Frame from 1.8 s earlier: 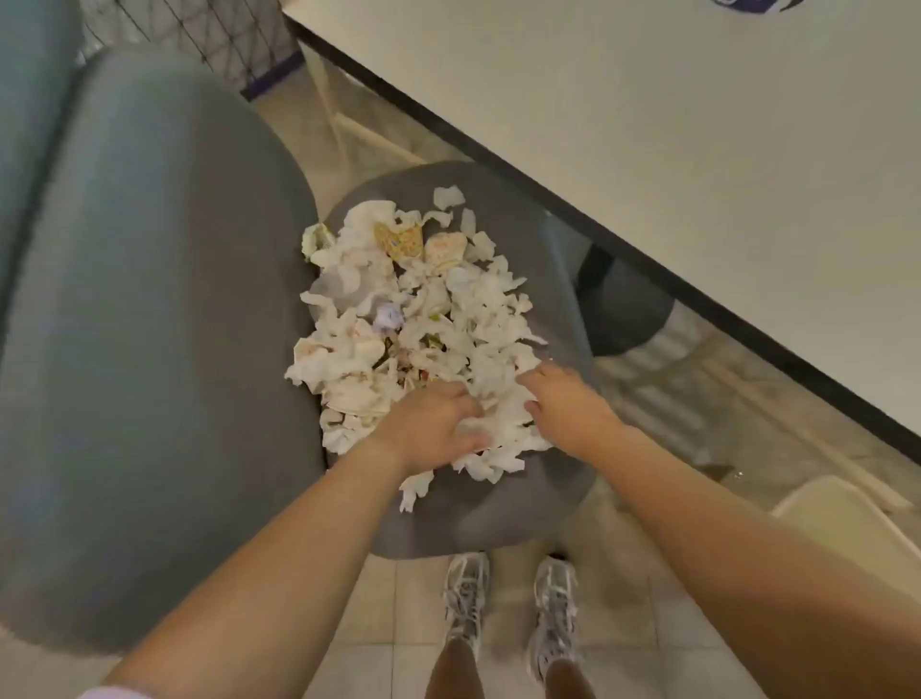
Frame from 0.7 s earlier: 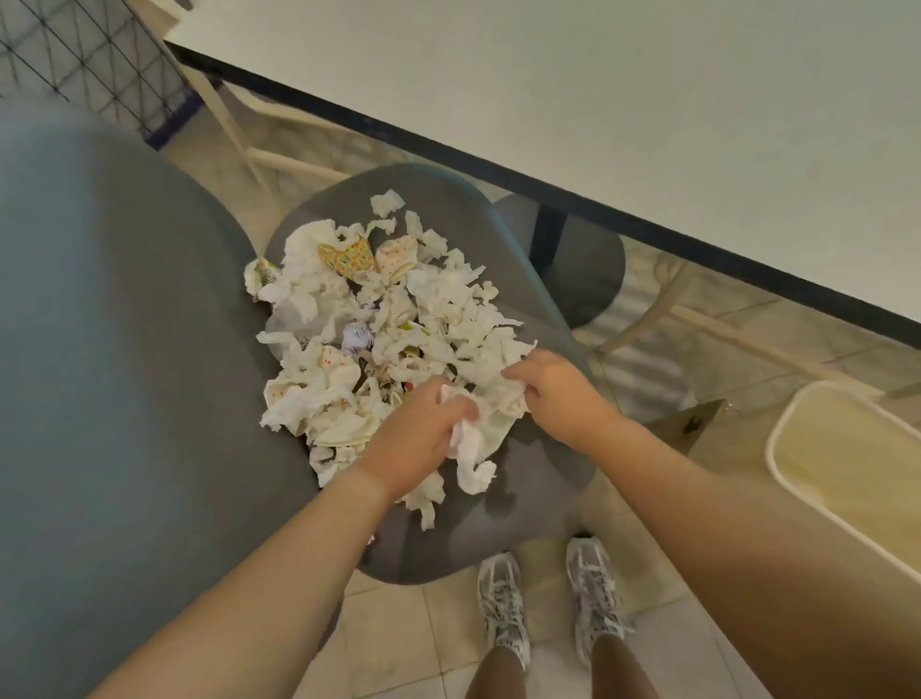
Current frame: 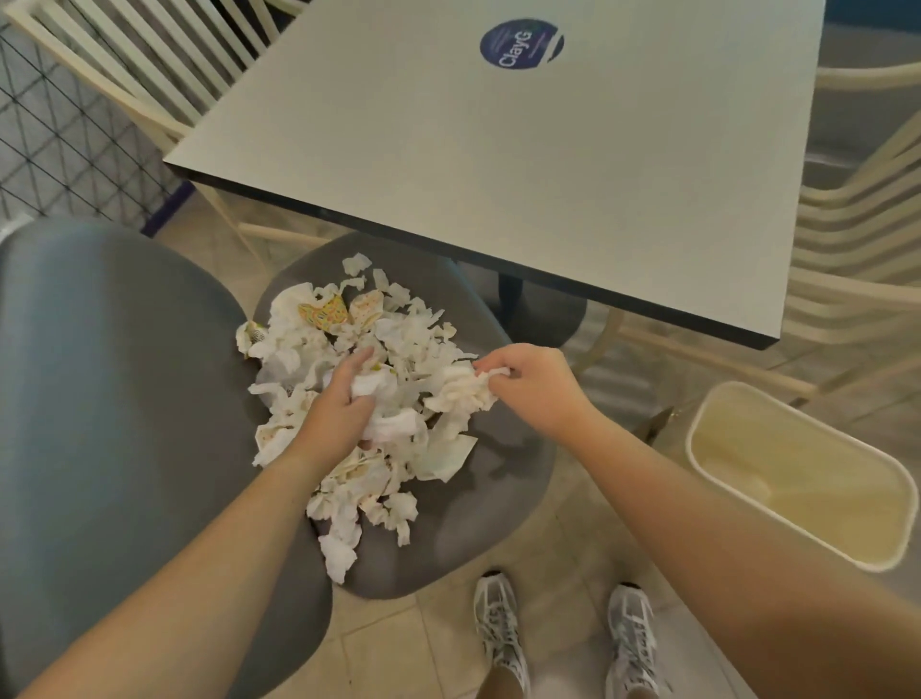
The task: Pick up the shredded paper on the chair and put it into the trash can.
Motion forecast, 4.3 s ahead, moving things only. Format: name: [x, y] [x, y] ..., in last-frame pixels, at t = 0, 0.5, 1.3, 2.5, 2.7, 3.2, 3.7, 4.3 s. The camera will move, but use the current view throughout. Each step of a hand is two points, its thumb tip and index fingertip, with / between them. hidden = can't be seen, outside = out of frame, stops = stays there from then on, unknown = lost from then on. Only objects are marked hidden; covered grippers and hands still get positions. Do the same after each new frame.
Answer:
bunch of white shredded paper: [424, 401] [487, 376] [801, 417] [740, 482] stops
flat white paper piece: [446, 457] [446, 457] [446, 457] [446, 457] [446, 457] [446, 457] [425, 479] [616, 447]
small white paper scrap: hidden hidden hidden [385, 512] [385, 512] [410, 501] [407, 495] [558, 438]
left hand: [370, 400]/[380, 341] [450, 409]/[457, 394] [855, 431]/[862, 418] [592, 464]/[595, 452] [480, 483]/[488, 464] [419, 536]/[419, 501] [388, 522]/[402, 514] [546, 454]/[561, 446]
right hand: [498, 374]/[474, 369] [587, 342]/[564, 342] [895, 429]/[881, 430] [650, 452]/[638, 443] [542, 458]/[534, 443] [439, 483]/[433, 463] [444, 481]/[451, 490] [647, 467]/[635, 463]

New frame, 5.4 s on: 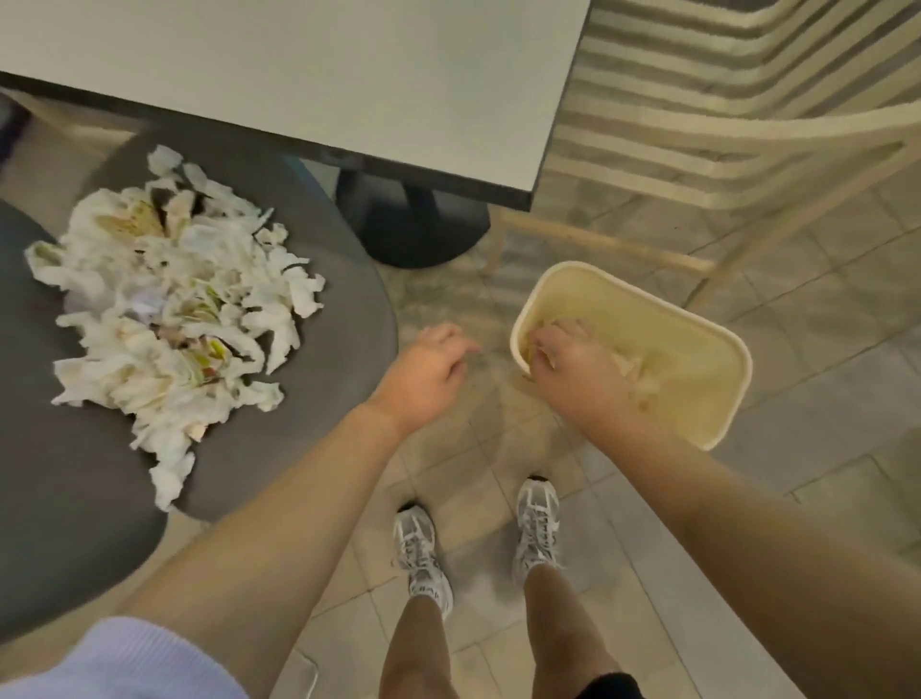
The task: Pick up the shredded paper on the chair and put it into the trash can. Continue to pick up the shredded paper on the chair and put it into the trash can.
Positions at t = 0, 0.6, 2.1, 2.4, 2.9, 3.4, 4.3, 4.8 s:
crumpled white paper wad: [171, 476] [171, 476] [286, 382] [396, 362] [623, 336] hidden hidden hidden
left hand: [458, 362]/[478, 347] [184, 471]/[192, 426] [254, 404]/[265, 381] [383, 381]/[375, 366] [609, 350]/[602, 332] [565, 338]/[581, 331] [248, 411]/[253, 377] [255, 361]/[253, 328]
right hand: [539, 354]/[533, 346] [270, 414]/[263, 384] [348, 396]/[328, 385] [424, 381]/[420, 372] [665, 386]/[645, 367] [650, 359]/[626, 334] [308, 378]/[302, 365] [273, 360]/[264, 329]

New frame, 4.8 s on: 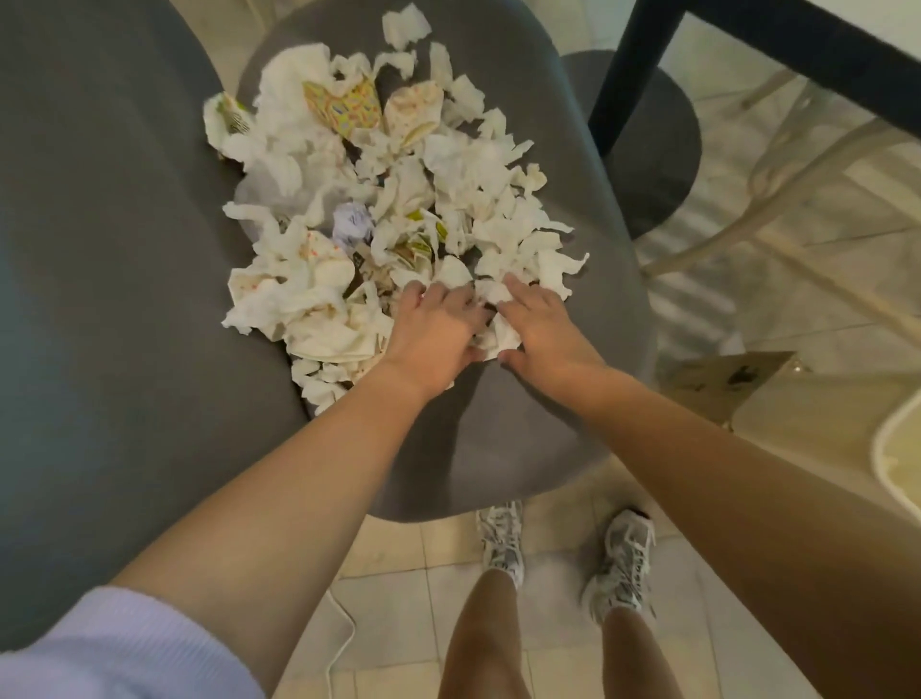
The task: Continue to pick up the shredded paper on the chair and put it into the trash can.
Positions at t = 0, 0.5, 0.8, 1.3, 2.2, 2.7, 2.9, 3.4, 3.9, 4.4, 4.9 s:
bunch of white paper strips: [455, 281] [464, 324] [440, 300] [439, 284] [899, 378] outside outside hidden hidden hidden hidden
small white paper scrap: [498, 334] [505, 367] [517, 374] [532, 372] [817, 428] outside outside hidden hidden hidden hidden
small white paper scrap: hidden hidden hidden hidden hidden hidden hidden hidden hidden [534, 266] [525, 282]
left hand: [481, 341]/[485, 298] [456, 338]/[467, 321] [428, 306]/[441, 300] [457, 286]/[419, 294] outside outside outside outside [660, 375]/[673, 349] [524, 303]/[531, 246] [511, 297]/[507, 297]
right hand: [506, 349]/[498, 303] [527, 380]/[515, 361] [531, 384]/[526, 371] [544, 382]/[535, 361] [811, 469]/[799, 453] outside outside outside [774, 397]/[749, 361] [567, 324]/[560, 263] [584, 307]/[564, 302]

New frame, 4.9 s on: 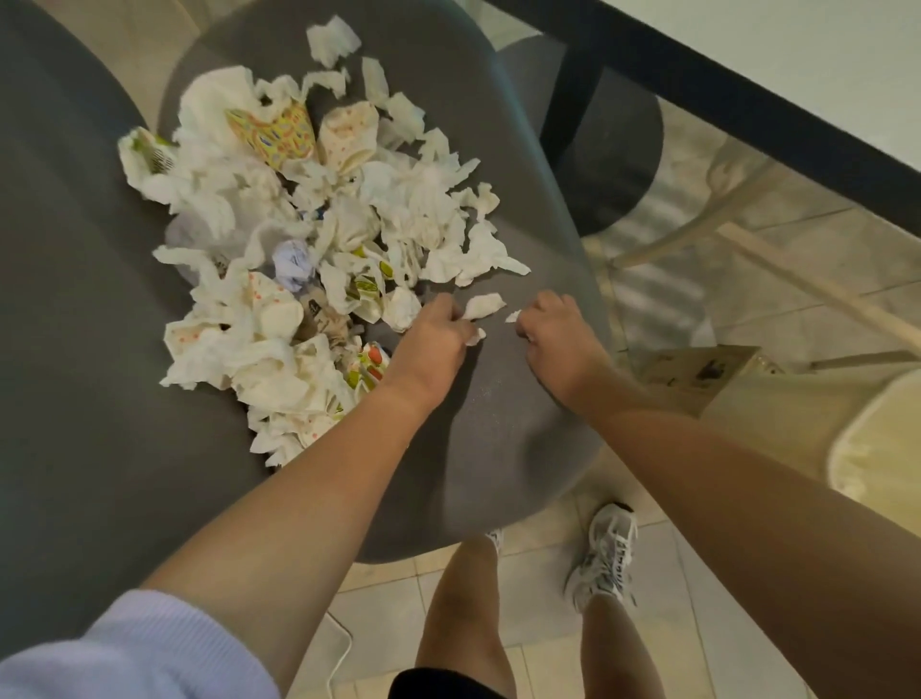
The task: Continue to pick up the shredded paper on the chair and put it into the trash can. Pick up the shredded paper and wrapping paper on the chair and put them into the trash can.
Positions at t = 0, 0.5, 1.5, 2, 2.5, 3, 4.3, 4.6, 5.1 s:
small white paper scrap: [481, 310] [580, 342] hidden hidden hidden hidden hidden hidden hidden
small white paper scrap: [515, 317] [607, 363] hidden hidden hidden hidden hidden hidden hidden
small white paper scrap: [492, 257] [492, 257] [492, 257] [492, 257] [492, 257] [492, 257] [483, 371] [492, 370] [507, 362]
bunch of white shredded paper: hidden hidden hidden hidden [423, 232] [423, 232] [421, 275] [448, 269] [415, 265]
left hand: [467, 327]/[464, 324] [538, 382]/[552, 370] outside [834, 505]/[834, 481] [511, 412]/[515, 365] [415, 336]/[417, 272] [410, 281]/[384, 286] [469, 340]/[472, 273] [418, 291]/[444, 273]
right hand: [542, 333]/[523, 326] [623, 375]/[601, 360] outside [880, 525]/[847, 483] [624, 416]/[597, 370] [467, 318]/[457, 261] [480, 366]/[489, 361] [493, 364]/[490, 358] [510, 361]/[512, 358]

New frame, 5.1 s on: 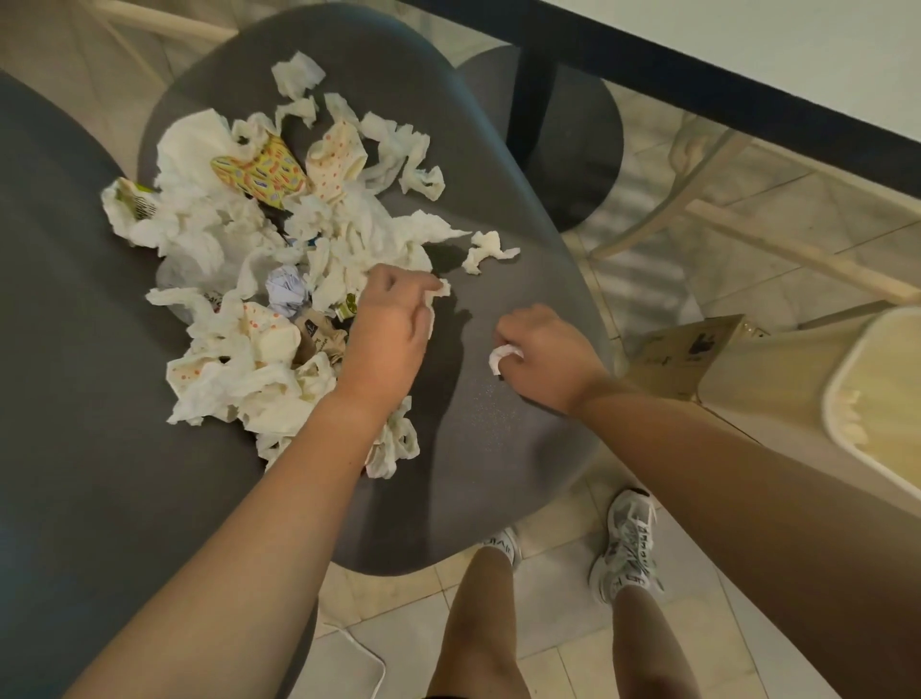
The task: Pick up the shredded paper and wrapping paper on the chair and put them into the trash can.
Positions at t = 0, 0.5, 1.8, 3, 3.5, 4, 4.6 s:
small white paper scrap: [504, 357] [474, 347] [481, 421] hidden hidden hidden hidden
bunch of white shredded paper: [403, 274] [345, 327] [472, 349] outside hidden hidden hidden
left hand: [410, 298]/[432, 278] [357, 335]/[347, 316] [478, 387]/[479, 342] outside outside [758, 420]/[767, 401] [391, 376]/[386, 312]
right hand: [507, 355]/[508, 352] [484, 346]/[474, 340] [477, 388]/[481, 327] outside outside [861, 436]/[801, 419] [445, 382]/[437, 326]

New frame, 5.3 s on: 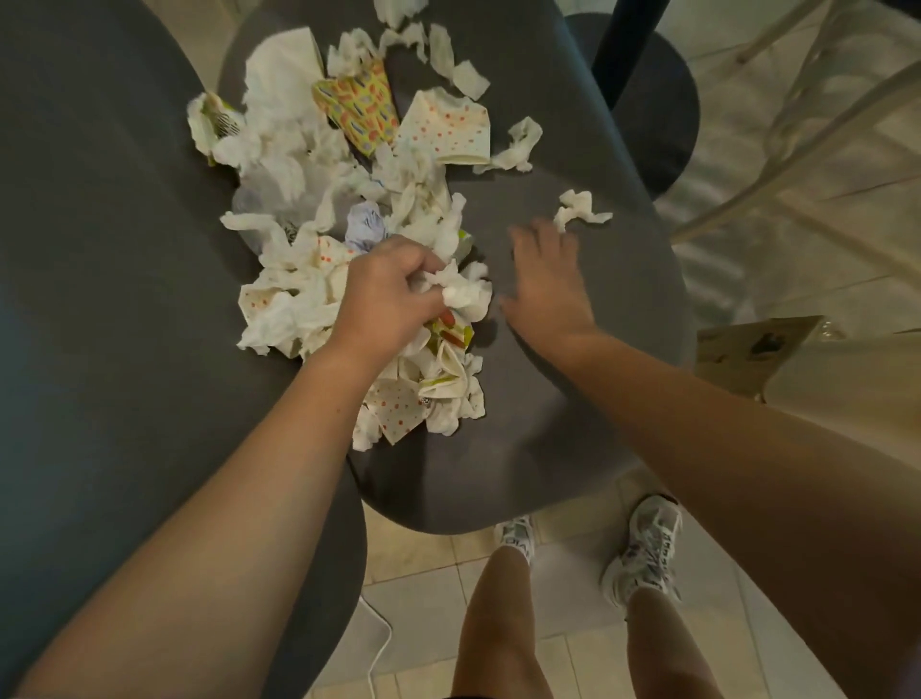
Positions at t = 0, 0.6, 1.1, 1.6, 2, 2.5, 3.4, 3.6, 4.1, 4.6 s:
twisted white paper scrap: [580, 210] [507, 258] [543, 302] [814, 385] outside hidden hidden hidden hidden hidden
bunch of white shredded paper: [455, 285] [442, 266] [512, 291] [894, 368] outside hidden hidden hidden hidden hidden
crumpled white paper shreds: [452, 389] [452, 389] [452, 389] [452, 389] [452, 389] [452, 389] [452, 389] [452, 389] [437, 373] [463, 373]
red and green patterned wrapper: [450, 329] [450, 329] [450, 329] [450, 329] [450, 329] [450, 329] [450, 329] [450, 329] [463, 350] [512, 333]
left hand: [438, 296]/[440, 270] [425, 263]/[432, 243] [486, 300]/[505, 280] [853, 391]/[889, 390] outside outside [489, 434]/[493, 382] [474, 437]/[433, 372] [442, 408]/[442, 375] [451, 391]/[455, 362]
right hand: [507, 287]/[512, 223] [460, 321]/[442, 273] [556, 317]/[539, 303] [896, 396]/[826, 363] outside outside [591, 399]/[579, 362] [499, 385]/[493, 342] [500, 373]/[472, 363] [545, 363]/[519, 343]

